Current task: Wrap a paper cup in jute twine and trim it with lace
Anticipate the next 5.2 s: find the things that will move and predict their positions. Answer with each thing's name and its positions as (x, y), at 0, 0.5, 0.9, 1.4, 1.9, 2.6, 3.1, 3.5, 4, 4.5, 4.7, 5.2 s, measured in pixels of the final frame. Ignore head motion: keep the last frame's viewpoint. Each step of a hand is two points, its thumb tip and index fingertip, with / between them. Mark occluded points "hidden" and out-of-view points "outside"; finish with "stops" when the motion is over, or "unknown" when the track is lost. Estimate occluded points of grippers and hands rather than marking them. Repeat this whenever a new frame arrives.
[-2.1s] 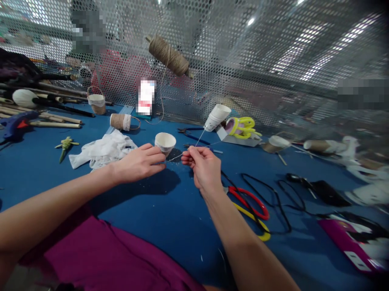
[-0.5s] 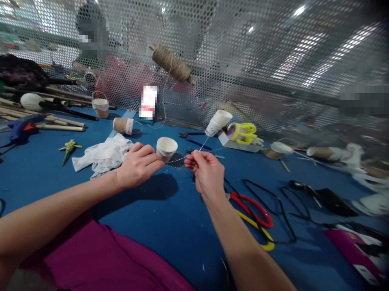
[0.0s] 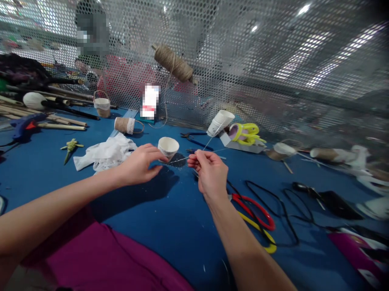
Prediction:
left hand: (161, 166)/(167, 166) (162, 169)/(166, 171) (168, 165)/(164, 172) (164, 167)/(163, 171) (163, 166)/(168, 168) (166, 170)/(161, 173) (165, 170)/(162, 175) (161, 169)/(162, 170) (164, 166)/(161, 168) (165, 167)/(165, 166) (165, 166)/(164, 167) (163, 170)/(165, 174)

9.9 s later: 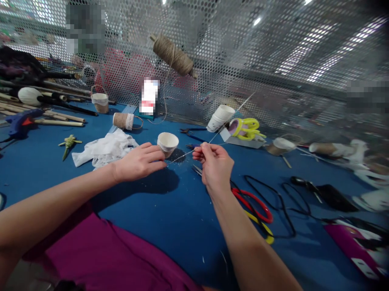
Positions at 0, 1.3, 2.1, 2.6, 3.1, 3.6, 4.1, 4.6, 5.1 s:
thin twisted silver wire: (208, 143) (212, 141) (205, 147) (206, 152) stops
left hand: (163, 165)/(165, 166) (169, 169)/(158, 170) (167, 163)/(160, 166) (163, 162)/(161, 168) (164, 162)/(165, 164) (166, 163)/(164, 164) (169, 156)/(164, 163) (166, 162)/(164, 158) (165, 158)/(164, 163)
right hand: (203, 141)/(202, 146) (207, 139)/(206, 143) (181, 148)/(183, 154) (172, 154)/(176, 158) (173, 154)/(176, 157) (174, 154)/(178, 155) stops

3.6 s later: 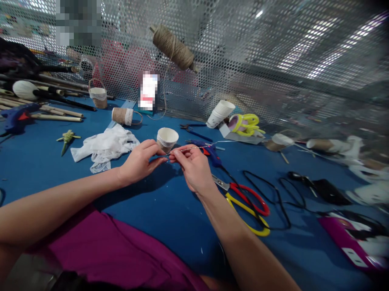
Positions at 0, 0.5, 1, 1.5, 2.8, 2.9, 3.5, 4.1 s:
thin twisted silver wire: (207, 145) (208, 145) (208, 145) (208, 145) (201, 139) (201, 139) (201, 138) (199, 137)
left hand: (166, 158)/(164, 159) (169, 151)/(164, 158) (166, 157)/(164, 153) (165, 153)/(164, 158) (168, 166)/(160, 170) (168, 165)/(159, 170) (170, 163)/(163, 168) (168, 167)/(165, 168)
right hand: (174, 149)/(178, 150) (176, 149)/(179, 150) (176, 147)/(180, 149) (175, 148)/(179, 149) (173, 150)/(175, 152) stops

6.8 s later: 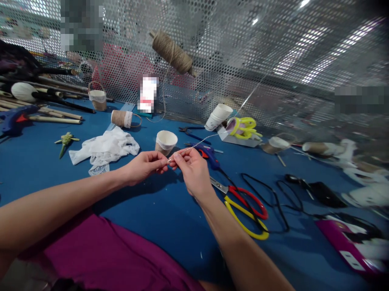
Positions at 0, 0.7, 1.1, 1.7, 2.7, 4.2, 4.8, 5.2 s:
thin twisted silver wire: (201, 141) (197, 140) (196, 140) (197, 142) (196, 138) (198, 138) (158, 132) (152, 128)
left hand: (169, 161)/(167, 165) (165, 164)/(163, 169) (162, 166)/(162, 170) (162, 166)/(161, 169) (171, 164)/(169, 170) (170, 167)/(163, 169) (163, 144)/(160, 145) (156, 133)/(154, 136)
right hand: (173, 152)/(176, 155) (169, 156)/(172, 159) (167, 158)/(171, 160) (168, 156)/(171, 159) (172, 155)/(176, 156) (170, 155)/(173, 158) (145, 185)/(148, 184) (152, 173)/(153, 175)

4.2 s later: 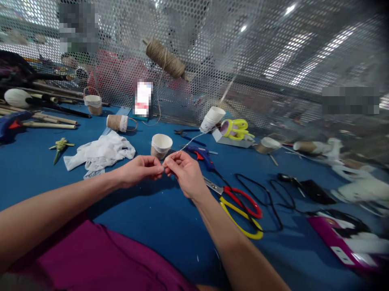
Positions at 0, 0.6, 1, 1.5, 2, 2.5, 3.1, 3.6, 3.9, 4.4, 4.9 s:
thin twisted silver wire: (191, 141) (152, 136) (146, 132) (143, 130) (144, 128) (145, 133) (148, 135) (146, 134) (145, 133) (146, 129) (169, 154)
left hand: (165, 169)/(159, 172) (157, 147)/(155, 149) (151, 137)/(148, 139) (148, 133)/(145, 137) (150, 134)/(147, 137) (155, 144)/(154, 144) (158, 153)/(154, 150) (156, 148)/(151, 146) (155, 145)/(151, 144) (157, 152)/(155, 151) (168, 181)/(162, 184)
right hand: (165, 158)/(168, 160) (140, 188)/(143, 187) (146, 176)/(148, 178) (149, 175)/(146, 176) (146, 182)/(146, 182) (152, 179)/(152, 181) (156, 171)/(153, 174) (153, 173)/(158, 173) (154, 170)/(155, 173) (156, 168)/(156, 164) (163, 160)/(164, 160)

